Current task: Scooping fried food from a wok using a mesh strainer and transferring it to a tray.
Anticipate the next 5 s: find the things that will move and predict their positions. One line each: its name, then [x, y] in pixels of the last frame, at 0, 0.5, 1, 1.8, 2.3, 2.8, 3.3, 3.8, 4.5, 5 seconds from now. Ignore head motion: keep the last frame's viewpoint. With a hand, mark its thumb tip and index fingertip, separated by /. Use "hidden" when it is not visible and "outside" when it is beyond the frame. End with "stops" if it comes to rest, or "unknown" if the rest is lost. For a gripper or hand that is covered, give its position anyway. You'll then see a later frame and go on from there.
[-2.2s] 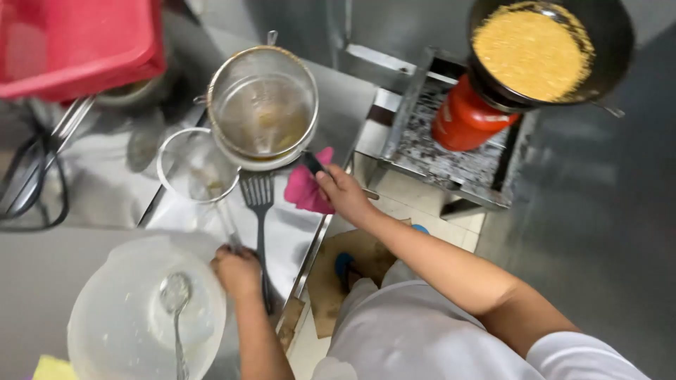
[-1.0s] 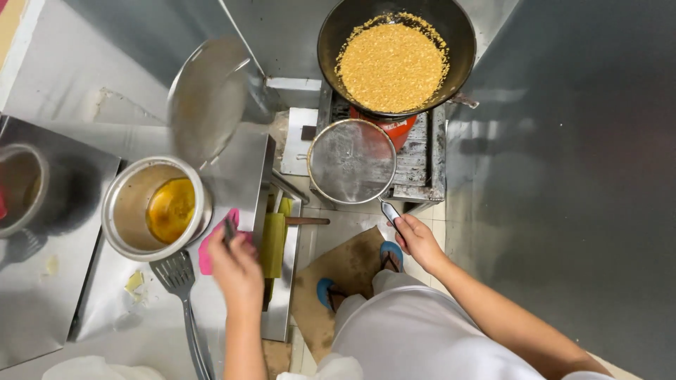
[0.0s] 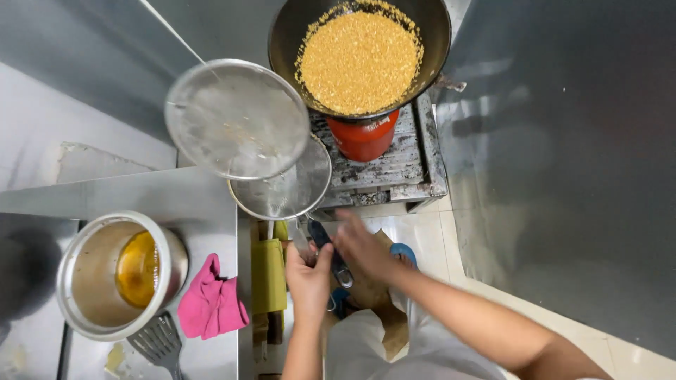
mesh strainer with black handle: [285, 185] [289, 189] [274, 182] [276, 186] [275, 182] [257, 180] [391, 31] outside outside outside
flat mesh skimmer with wire handle: [238, 120] [193, 127] [221, 158] [249, 166] [221, 144] [85, 106] outside outside [356, 48] [340, 8]
golden fried crumbs: [358, 61] [358, 61] [358, 61] [358, 61] [358, 61] [358, 61] [358, 61] [358, 61] [386, 59] [368, 17]
left hand: [327, 246]/[315, 253] [307, 253]/[296, 260] [296, 238]/[286, 244] [297, 236]/[289, 237] [291, 241]/[284, 241] [263, 282]/[244, 286] [406, 170]/[392, 162] [247, 88]/[247, 57] [309, 120]/[314, 103] [290, 110]/[288, 88]
right hand: [341, 226]/[336, 215] [379, 117]/[390, 108] [383, 111]/[393, 107] [385, 106]/[393, 104] [382, 110]/[386, 106] [338, 214]/[331, 216] [399, 139]/[386, 131] [527, 75]/[512, 68] [540, 102]/[525, 93] [524, 103]/[510, 95]

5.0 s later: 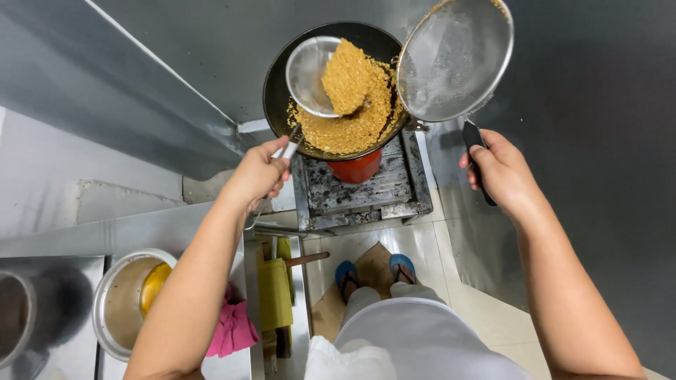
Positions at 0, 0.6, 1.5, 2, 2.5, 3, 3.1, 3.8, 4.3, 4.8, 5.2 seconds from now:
mesh strainer with black handle: [455, 61] [375, 76] [409, 63] [437, 58] [384, 75] [373, 74] [375, 75] [407, 46] [405, 22] [394, 27] [383, 43]
flat mesh skimmer with wire handle: [322, 78] [354, 41] [314, 110] [337, 82] [352, 51] [369, 68] [368, 65] [284, 74] [344, 66] [363, 103] [326, 117]
golden fried crumbs: [348, 77] [365, 77] [403, 66] [431, 64] [378, 75] [371, 81] [375, 84] [401, 54] [398, 25] [389, 26] [383, 44]
left hand: [286, 162]/[283, 141] [276, 170]/[286, 121] [294, 172]/[292, 157] [325, 157]/[317, 142] [307, 183]/[306, 140] [305, 203]/[315, 156] [302, 201]/[313, 154] [271, 155]/[261, 128] [287, 117]/[306, 94] [280, 143]/[305, 127] [204, 157]/[255, 132]
right hand: [475, 150]/[465, 142] [398, 138]/[387, 132] [438, 134]/[426, 129] [461, 138]/[448, 131] [409, 140]/[398, 133] [401, 139]/[389, 131] [403, 139]/[392, 132] [438, 108]/[423, 101] [455, 82]/[433, 77] [453, 79]/[427, 71] [439, 97]/[416, 91]

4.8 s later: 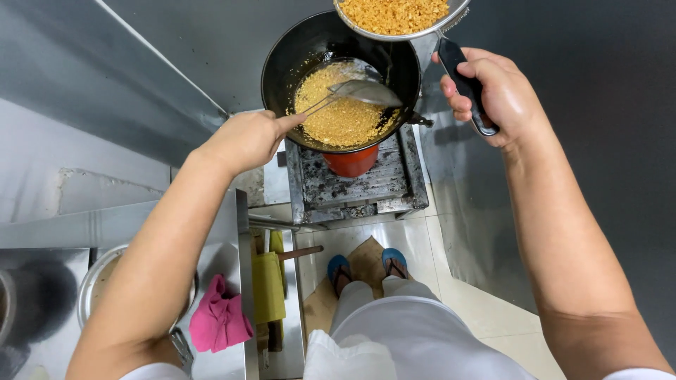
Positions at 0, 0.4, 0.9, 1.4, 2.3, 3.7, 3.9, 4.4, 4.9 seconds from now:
mesh strainer with black handle: [404, 13] [390, 30] [397, 36] [398, 32] [399, 28] [368, 68] [368, 70] [392, 51] [413, 38]
flat mesh skimmer with wire handle: [365, 93] [329, 105] [335, 108] [341, 100] [290, 59] [345, 27] [340, 31] [277, 49] [349, 85]
golden fried crumbs: [394, 14] [383, 33] [388, 40] [389, 37] [390, 33] [364, 73] [364, 75] [387, 60] [405, 44]
left hand: [278, 132]/[304, 116] [200, 144]/[254, 119] [220, 147]/[272, 122] [230, 141]/[272, 117] [250, 136]/[257, 112] [295, 172]/[298, 124] [290, 172]/[294, 123] [251, 148]/[249, 113] [336, 150]/[330, 137]
right hand: [461, 69]/[435, 60] [446, 88]/[422, 82] [447, 95]/[424, 87] [448, 91]/[424, 85] [445, 93]/[426, 80] [401, 129]/[388, 121] [400, 129]/[387, 125] [422, 115]/[407, 114] [444, 110]/[428, 101]

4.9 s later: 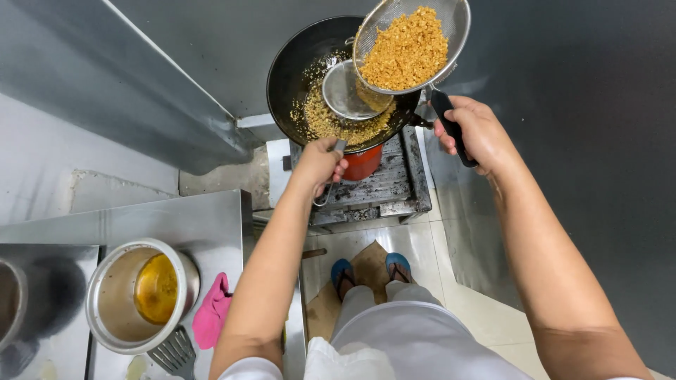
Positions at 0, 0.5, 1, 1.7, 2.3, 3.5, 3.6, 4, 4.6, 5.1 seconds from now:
mesh strainer with black handle: [412, 44] [414, 52] [371, 69] [365, 72] [394, 46] [377, 70] [366, 69] [359, 78] [389, 51] [409, 35]
flat mesh skimmer with wire handle: [352, 91] [311, 64] [348, 31] [359, 57] [289, 66] [371, 33] [378, 55] [361, 45] [285, 48] [339, 79]
golden fried crumbs: [405, 51] [408, 62] [362, 75] [363, 87] [387, 52] [374, 76] [360, 84] [353, 85] [382, 56] [399, 39]
left hand: [339, 153]/[333, 141] [302, 159]/[294, 140] [302, 179]/[305, 136] [310, 174]/[318, 139] [272, 147]/[270, 121] [318, 167]/[322, 132] [321, 178]/[330, 145] [315, 170]/[322, 140] [259, 144]/[259, 112] [322, 144]/[317, 130]
right hand: [443, 113]/[427, 105] [440, 119]/[427, 115] [402, 133]/[389, 123] [400, 128]/[387, 120] [428, 110]/[414, 102] [408, 126]/[398, 115] [403, 128]/[390, 118] [396, 129]/[383, 119] [420, 117]/[407, 107] [439, 105]/[424, 93]

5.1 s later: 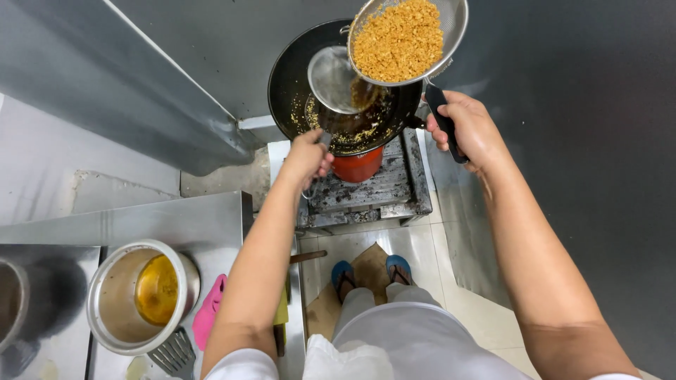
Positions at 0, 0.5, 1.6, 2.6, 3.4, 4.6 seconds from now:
mesh strainer with black handle: [408, 37] [406, 37] [412, 47] [365, 89] [367, 68] [405, 29]
flat mesh skimmer with wire handle: [339, 80] [339, 66] [351, 115] [368, 48] [336, 25] [336, 75]
golden fried crumbs: [398, 41] [395, 40] [401, 50] [358, 92] [361, 71] [395, 32]
left hand: [321, 145]/[317, 132] [312, 144]/[309, 126] [291, 165]/[297, 152] [321, 174]/[323, 145] [300, 155]/[299, 124] [314, 161]/[307, 135]
right hand: [438, 107]/[423, 95] [440, 108]/[425, 92] [443, 118]/[429, 101] [402, 139]/[389, 128] [406, 132]/[394, 123] [440, 98]/[427, 86]

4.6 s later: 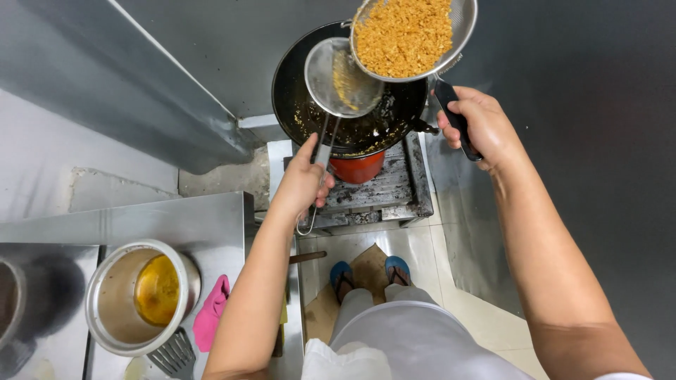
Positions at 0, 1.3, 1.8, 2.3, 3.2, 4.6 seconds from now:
mesh strainer with black handle: [413, 34] [378, 66] [402, 30] [408, 29] [393, 49] [382, 37]
flat mesh skimmer with wire handle: [342, 78] [313, 26] [330, 54] [383, 88] [350, 136] [318, 112]
golden fried crumbs: [404, 37] [371, 67] [393, 32] [400, 31] [384, 51] [373, 39]
left hand: [319, 165]/[312, 138] [298, 158]/[292, 124] [303, 121]/[302, 102] [308, 145]/[323, 124] [241, 162]/[281, 145] [213, 138]/[267, 124]
right hand: [447, 104]/[434, 92] [414, 127]/[403, 117] [458, 85]/[445, 86] [472, 82]/[445, 74] [451, 102]/[428, 92] [436, 91]/[415, 82]

